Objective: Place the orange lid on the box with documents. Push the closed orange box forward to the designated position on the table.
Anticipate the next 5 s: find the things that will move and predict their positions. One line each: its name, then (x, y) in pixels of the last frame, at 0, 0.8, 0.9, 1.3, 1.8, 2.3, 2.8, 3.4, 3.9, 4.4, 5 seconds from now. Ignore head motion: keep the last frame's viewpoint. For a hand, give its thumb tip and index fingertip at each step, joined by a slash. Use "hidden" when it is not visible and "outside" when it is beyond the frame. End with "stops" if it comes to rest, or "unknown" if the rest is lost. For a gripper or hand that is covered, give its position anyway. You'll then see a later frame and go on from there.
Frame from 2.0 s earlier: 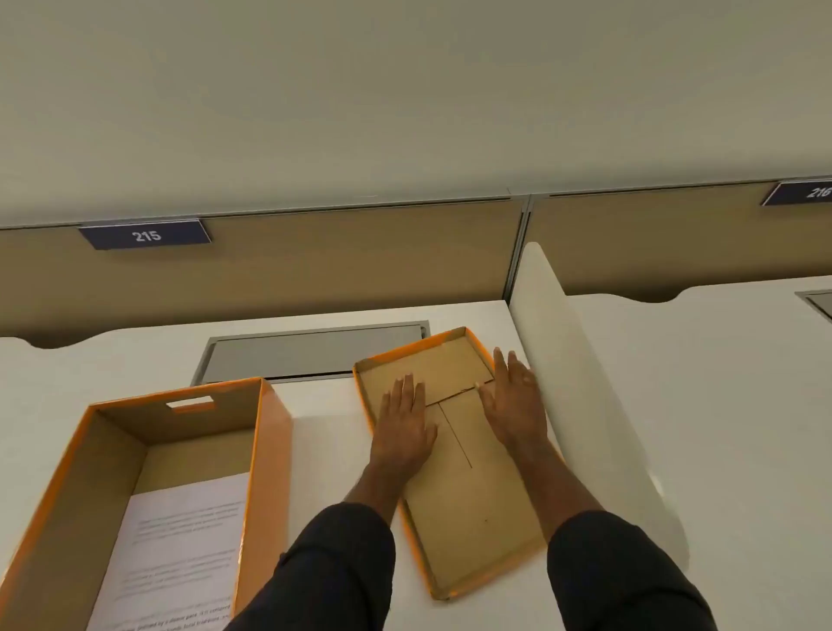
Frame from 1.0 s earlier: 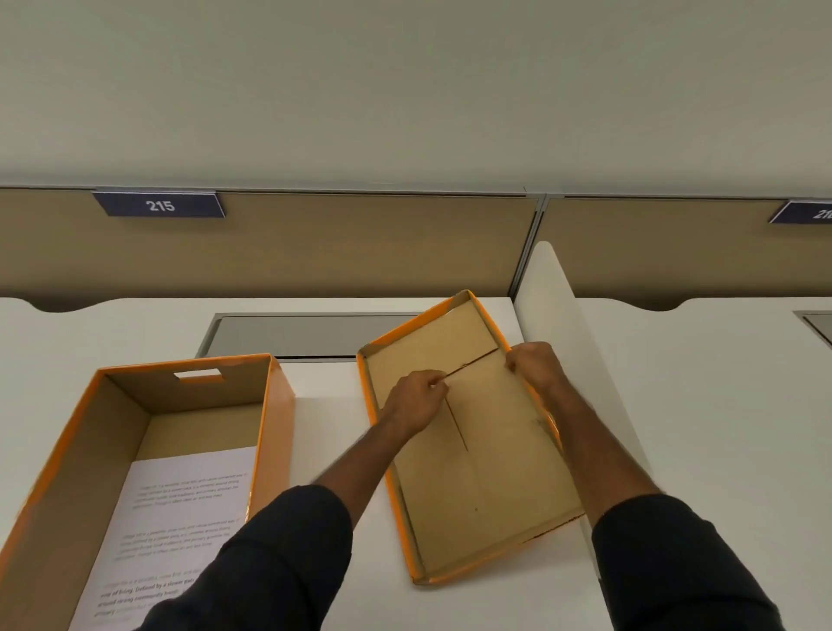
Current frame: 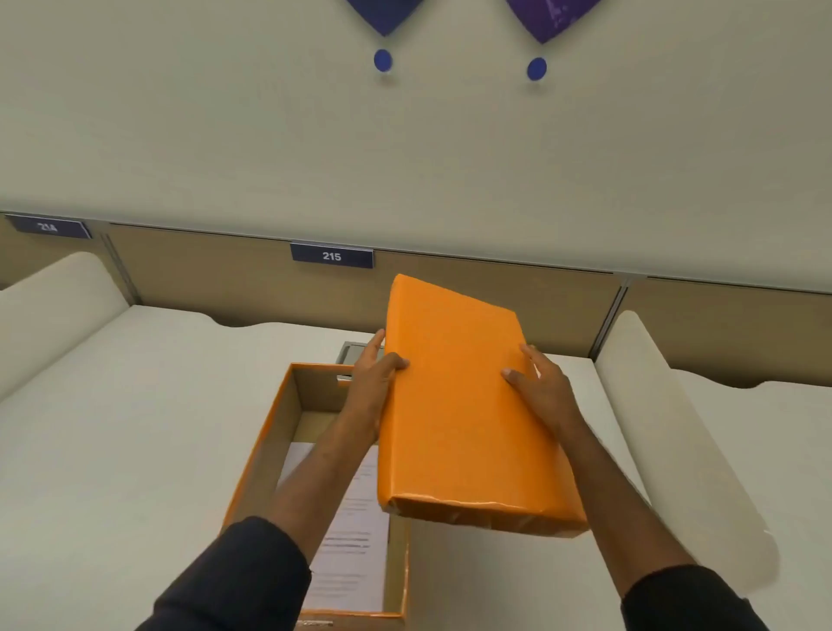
orange box lid: (465, 410) (324, 457) (323, 460) (322, 472) (316, 468) (314, 469) (310, 464) (310, 472) (307, 477) (322, 475) (332, 479)
orange cardboard box: (325, 501) (325, 501) (325, 501) (325, 501) (325, 501) (325, 501) (325, 501) (325, 501) (325, 501) (325, 501) outside
left hand: (407, 358)/(387, 332) (256, 409)/(268, 390) (258, 419)/(270, 400) (252, 431)/(263, 402) (288, 459)/(294, 413) (290, 462)/(301, 422) (298, 547)/(321, 483) (274, 608)/(314, 534) (291, 624)/(318, 540) (297, 472)/(302, 431) (276, 456)/(253, 425)
right hand: (505, 366)/(523, 343) (372, 424)/(409, 390) (366, 425)/(412, 392) (362, 429)/(403, 401) (325, 461)/(364, 419) (324, 461)/(363, 420) (336, 458)/(365, 424) (318, 483)/(344, 440) (318, 491)/(345, 446) (353, 461)/(386, 420) (377, 446)/(418, 416)

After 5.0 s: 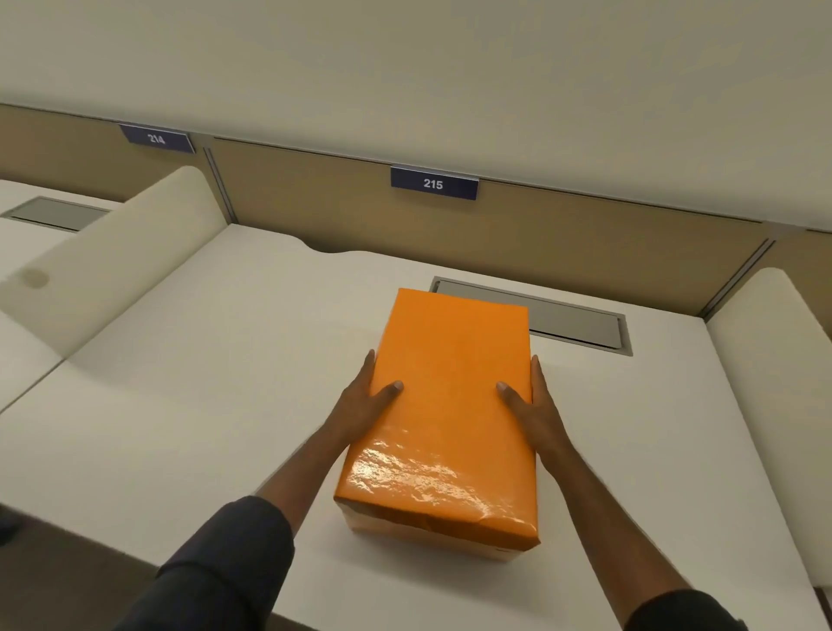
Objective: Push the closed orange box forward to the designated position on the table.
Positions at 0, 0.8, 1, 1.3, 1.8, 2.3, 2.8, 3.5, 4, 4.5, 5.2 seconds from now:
orange box lid: (451, 407) (331, 294) (292, 269) (273, 266) (276, 272) (277, 270) (270, 262) (271, 269) (242, 250) (210, 229) (201, 222)
orange cardboard box: (432, 539) (276, 381) (233, 342) (214, 331) (219, 335) (221, 341) (233, 345) (226, 342) (192, 316) (169, 287) (164, 280)
left hand: (401, 379)/(373, 348) (287, 261)/(282, 241) (252, 238)/(247, 223) (239, 240)/(233, 226) (243, 248)/(238, 235) (247, 255)/(231, 227) (263, 267)/(258, 243) (270, 268)/(266, 246) (239, 249)/(238, 229) (206, 226)/(205, 210) (195, 220)/(195, 203)
right hand: (499, 381)/(536, 357) (370, 277)/(415, 256) (325, 253)/(371, 237) (299, 249)/(341, 236) (300, 256)/(340, 244) (313, 257)/(339, 243) (291, 272)/(317, 244) (274, 264)/(295, 243) (241, 245)/(261, 227) (208, 223)/(228, 209) (197, 217)/(218, 203)

